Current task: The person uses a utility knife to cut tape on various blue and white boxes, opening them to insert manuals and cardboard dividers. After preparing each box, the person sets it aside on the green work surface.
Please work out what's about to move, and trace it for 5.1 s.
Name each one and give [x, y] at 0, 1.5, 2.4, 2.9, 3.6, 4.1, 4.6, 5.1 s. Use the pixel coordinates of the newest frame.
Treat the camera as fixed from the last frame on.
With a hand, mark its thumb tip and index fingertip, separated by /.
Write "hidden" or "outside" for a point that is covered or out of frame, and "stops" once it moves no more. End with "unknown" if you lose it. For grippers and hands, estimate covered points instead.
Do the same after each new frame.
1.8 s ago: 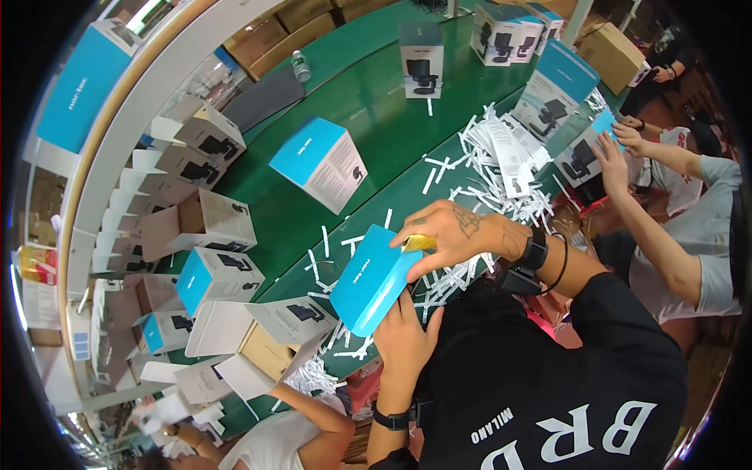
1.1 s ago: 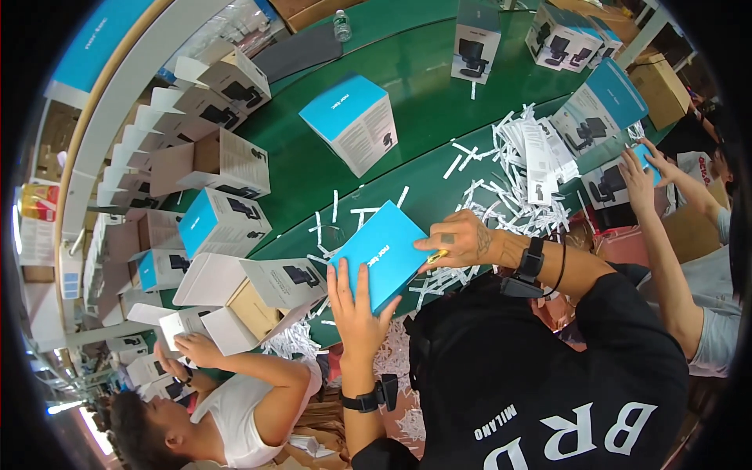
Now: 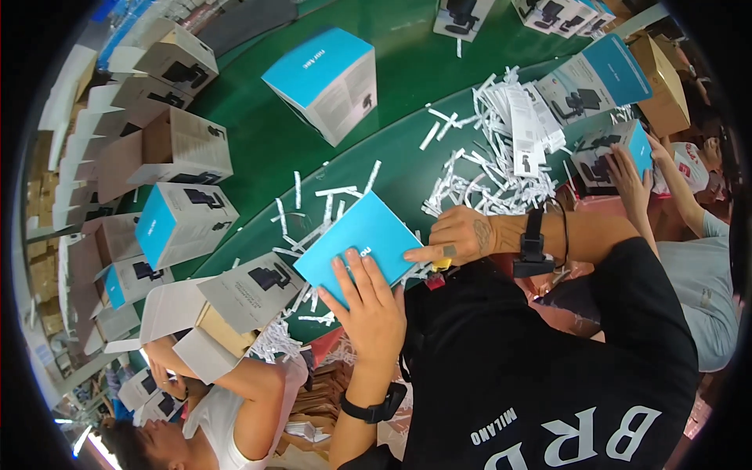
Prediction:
yellow utility knife: [441, 263] [515, 130] [519, 124] [239, 374] [326, 357] [296, 364] [341, 209] [362, 260]
blue and white product box: [358, 250] [282, 79] [308, 78] stops
blue and white product box: [179, 149] [179, 149] [276, 206] [216, 335] [264, 299] [257, 291] [283, 276] [296, 252]
white paper manual: hidden [524, 108] [439, 117] [211, 400] [224, 366] [237, 336] hidden hidden
left hand: [394, 292]/[367, 259] [261, 93]/[238, 98] [338, 265]/[339, 266] [374, 377]/[366, 378] [349, 350]/[280, 326] [326, 347]/[270, 343] [335, 333]/[277, 320] [377, 272]/[310, 252]
right hand: [429, 264]/[407, 256] [507, 148]/[515, 125] [474, 128]/[480, 100] [251, 353]/[173, 348] [326, 347]/[267, 341] [285, 369]/[252, 365] [327, 247]/[310, 204] [363, 262]/[339, 240]

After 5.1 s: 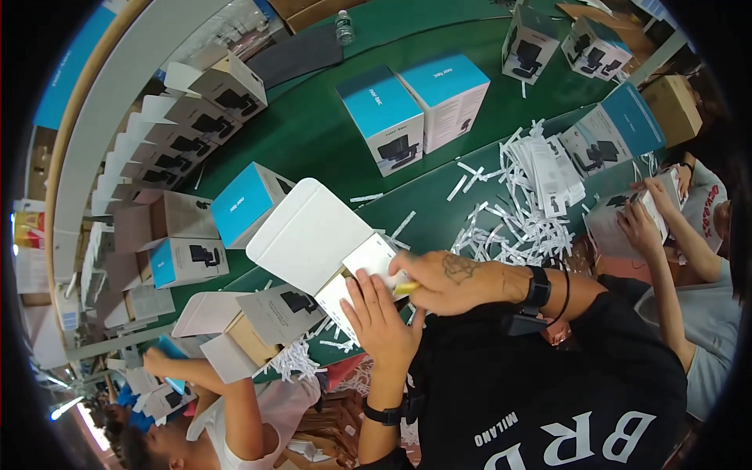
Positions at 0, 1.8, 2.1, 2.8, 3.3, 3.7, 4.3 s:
yellow utility knife: [405, 288] [406, 251] [402, 249] [363, 283] [340, 307] [338, 335] [401, 289]
blue and white product box: [358, 276] [359, 279] [358, 279] [336, 297] [329, 306] [327, 303] [346, 328]
left hand: [415, 299]/[366, 278] [414, 297]/[373, 258] [415, 295]/[374, 260] [413, 304]/[399, 287] [409, 312]/[408, 302] [404, 318]/[404, 304] [376, 335]/[366, 308]
right hand: [407, 289]/[389, 271] [403, 244]/[408, 245] [396, 252]/[407, 244] [373, 290]/[368, 272] [341, 315]/[336, 299] [346, 345]/[341, 328] [390, 305]/[378, 294]

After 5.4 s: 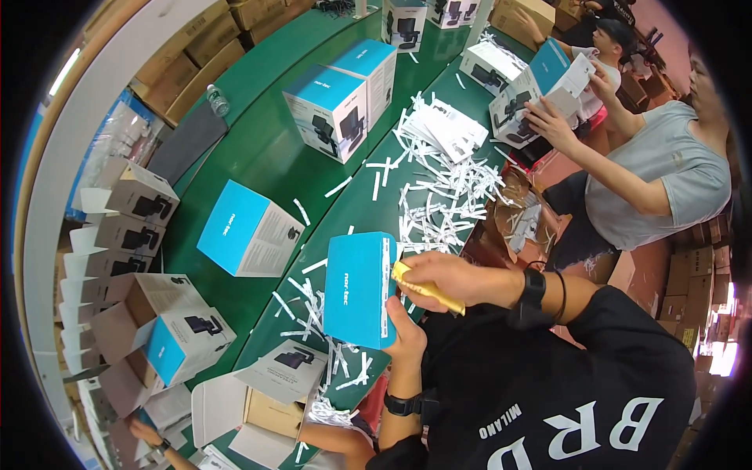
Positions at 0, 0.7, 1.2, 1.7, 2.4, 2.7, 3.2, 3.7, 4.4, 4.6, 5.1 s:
yellow utility knife: [425, 288] [459, 288] [404, 280] [400, 308] [396, 326] [397, 324] [396, 305] [399, 294] [366, 257] [355, 257] [370, 290]
blue and white product box: [362, 289] [354, 290] [348, 296] [341, 301] [333, 309] [331, 313] [326, 319] [323, 342] [328, 319] stops
left hand: [388, 299]/[371, 280] [384, 308]/[366, 285] [369, 336]/[340, 325] [360, 341]/[343, 319] [346, 349]/[340, 333] [347, 355]/[342, 340] [322, 369]/[273, 352] [361, 351]/[303, 357] [391, 329]/[337, 317] [386, 331]/[335, 316] [384, 321]/[330, 299]
right hand: [404, 279]/[400, 282] [454, 320]/[463, 307] [395, 301]/[375, 275] [394, 316]/[372, 295] [393, 314]/[367, 317] [392, 326]/[372, 317] [382, 330]/[367, 307] [375, 267]/[345, 258] [336, 274]/[320, 242] [337, 281]/[322, 239] [360, 299]/[341, 236]

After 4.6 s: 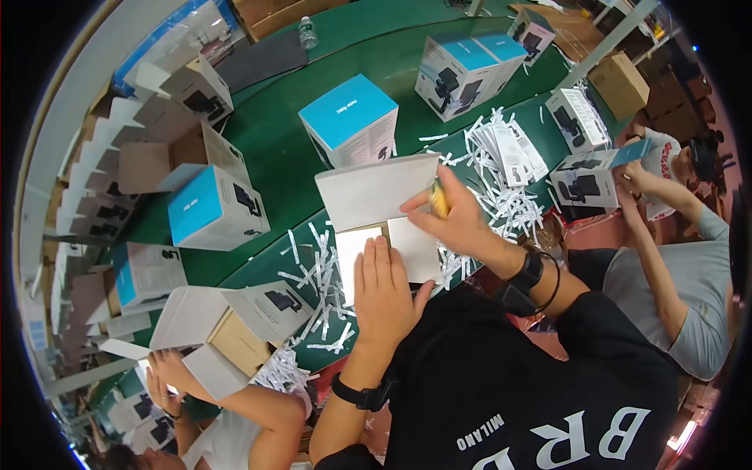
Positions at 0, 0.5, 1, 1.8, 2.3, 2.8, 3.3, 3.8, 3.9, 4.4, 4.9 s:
yellow utility knife: [438, 200] [435, 236] [466, 237] [522, 239] [431, 263] [399, 310] [400, 316] [392, 330] [390, 329] [384, 340] [449, 306]
blue and white product box: [385, 241] [386, 244] [388, 260] [391, 264] [386, 275] [376, 278] stops
left hand: [427, 281]/[393, 247] [429, 272]/[396, 229] [442, 281]/[415, 243] [442, 289]/[404, 258] [442, 297]/[409, 263] [420, 292]/[411, 266] [411, 311]/[405, 304] [375, 313]/[311, 284] [384, 312]/[313, 281] [358, 309]/[321, 282] [348, 307]/[318, 283]
right hand: [413, 214]/[416, 174] [418, 242]/[433, 178] [419, 251]/[421, 216] [493, 246]/[486, 208] [429, 299]/[407, 261] [406, 314]/[372, 285] [401, 314]/[372, 295] [398, 320]/[372, 303] [398, 319]/[372, 301] [397, 328]/[378, 307] [431, 301]/[430, 277]

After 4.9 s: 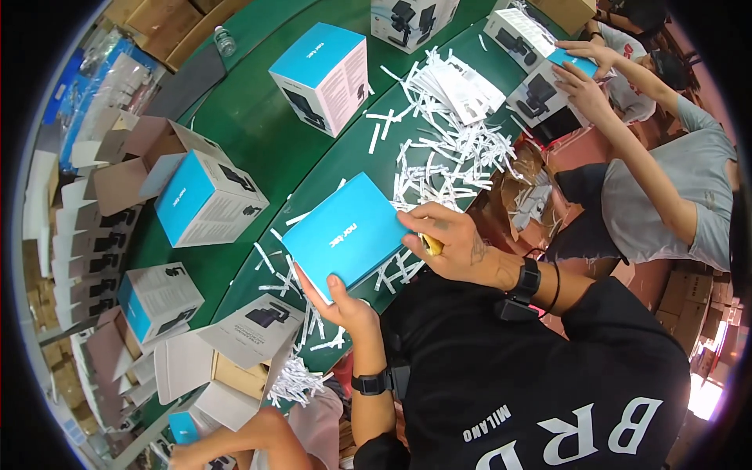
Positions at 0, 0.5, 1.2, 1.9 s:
left hand: [330, 274]/[299, 262] [344, 263]/[308, 257] [341, 271]/[299, 267] [369, 272]/[342, 257]
right hand: [411, 243]/[400, 218] [409, 240]/[396, 215] [407, 255]/[396, 221] [395, 246]/[390, 223]

